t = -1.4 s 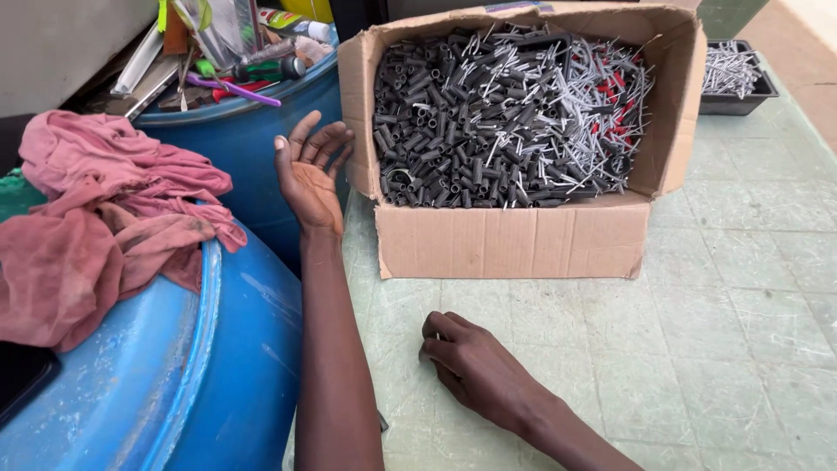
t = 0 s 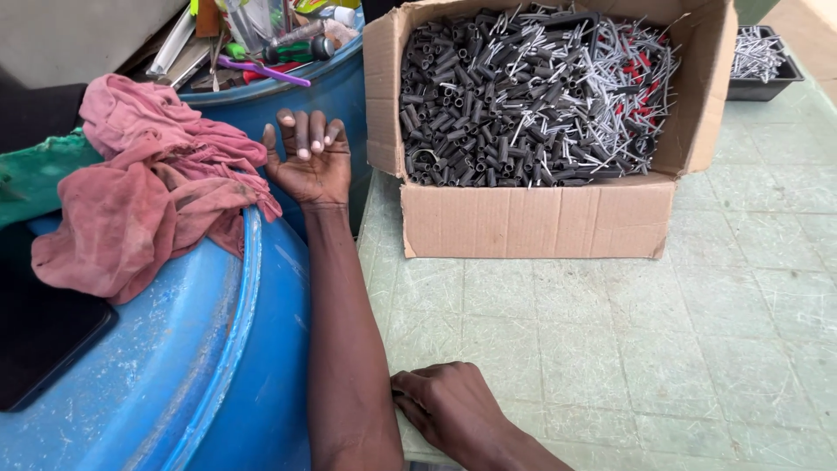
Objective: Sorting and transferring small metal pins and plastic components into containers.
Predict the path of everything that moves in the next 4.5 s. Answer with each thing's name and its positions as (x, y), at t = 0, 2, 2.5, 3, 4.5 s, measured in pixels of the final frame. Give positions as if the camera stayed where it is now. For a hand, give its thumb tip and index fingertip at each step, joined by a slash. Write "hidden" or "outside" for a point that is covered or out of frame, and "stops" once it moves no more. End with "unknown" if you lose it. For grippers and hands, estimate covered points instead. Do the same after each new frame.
cardboard box of black tubes and nails: (539, 115) (539, 115) (539, 115) (540, 131) (584, 202)

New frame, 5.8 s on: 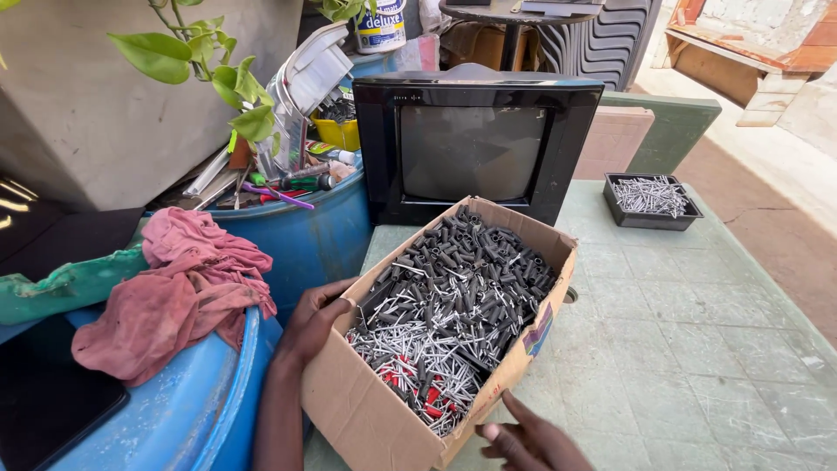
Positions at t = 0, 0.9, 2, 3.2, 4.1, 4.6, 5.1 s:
cardboard box of black tubes and nails: (442, 327) (440, 324) (477, 296) (504, 325) (516, 332) (510, 339) (526, 339)
left hand: (350, 303)/(365, 279) (399, 388)/(348, 363) (367, 291)/(368, 245) (426, 358)/(387, 335) (398, 268)/(405, 274) unknown
right hand: (490, 426)/(506, 385) (532, 248)/(532, 248) (601, 306)/(615, 338) (646, 291)/(639, 293) (591, 423)/(571, 446) (613, 230)/(619, 237) (621, 270)/(637, 285)

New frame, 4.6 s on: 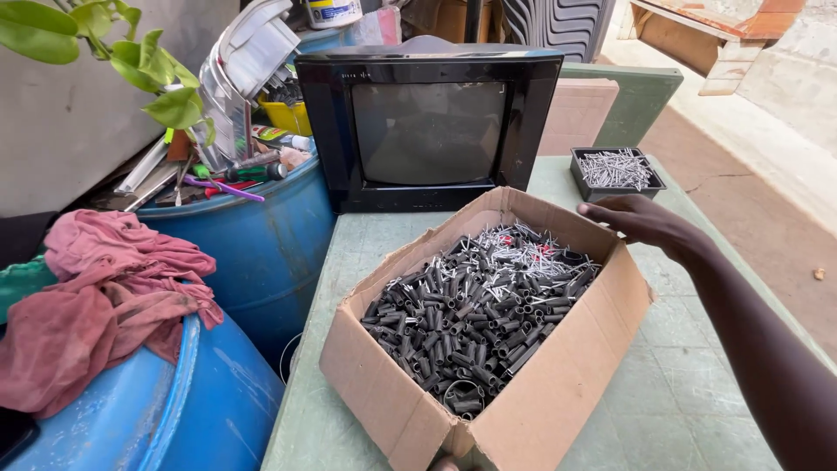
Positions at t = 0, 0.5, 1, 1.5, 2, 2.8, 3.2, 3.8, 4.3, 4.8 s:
cardboard box of black tubes and nails: (481, 327) (499, 324) (498, 299) (483, 286) (449, 245) (446, 247) (449, 242) (450, 241) (449, 248) (445, 236)
right hand: (580, 210)/(587, 216) (590, 249)/(606, 263) (626, 273)/(620, 289) (620, 269)/(616, 264) (574, 236)/(569, 233) (570, 232)/(571, 216) (568, 230)/(569, 215) (553, 222)/(558, 228) (573, 222)/(572, 240) (567, 219)/(567, 234)

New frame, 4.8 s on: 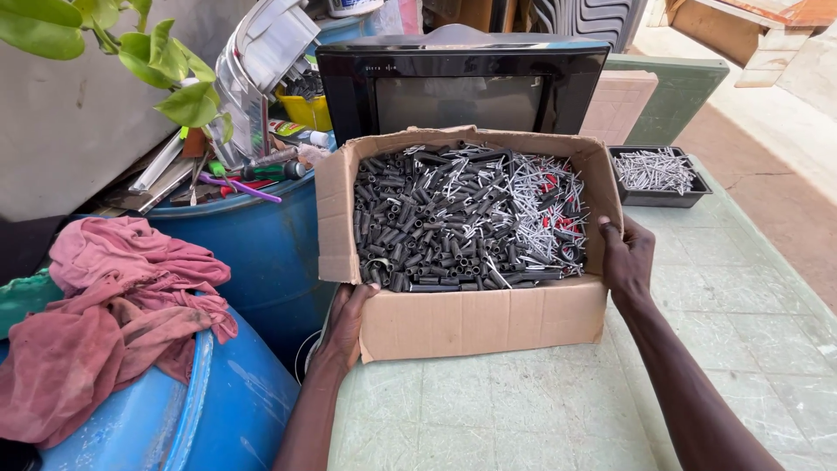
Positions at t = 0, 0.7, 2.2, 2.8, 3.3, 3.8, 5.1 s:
left hand: (378, 289)/(367, 290) (378, 281)/(369, 276) (444, 265)/(443, 238) (450, 277)/(457, 256) (458, 280)/(470, 271) (457, 287)/(470, 276) (443, 273)/(447, 253)
right hand: (600, 221)/(600, 238) (599, 233)/(596, 233) (590, 268)/(639, 238) (463, 270)/(464, 248) (481, 272)/(477, 250) (482, 278)/(472, 247) (457, 269)/(455, 247)

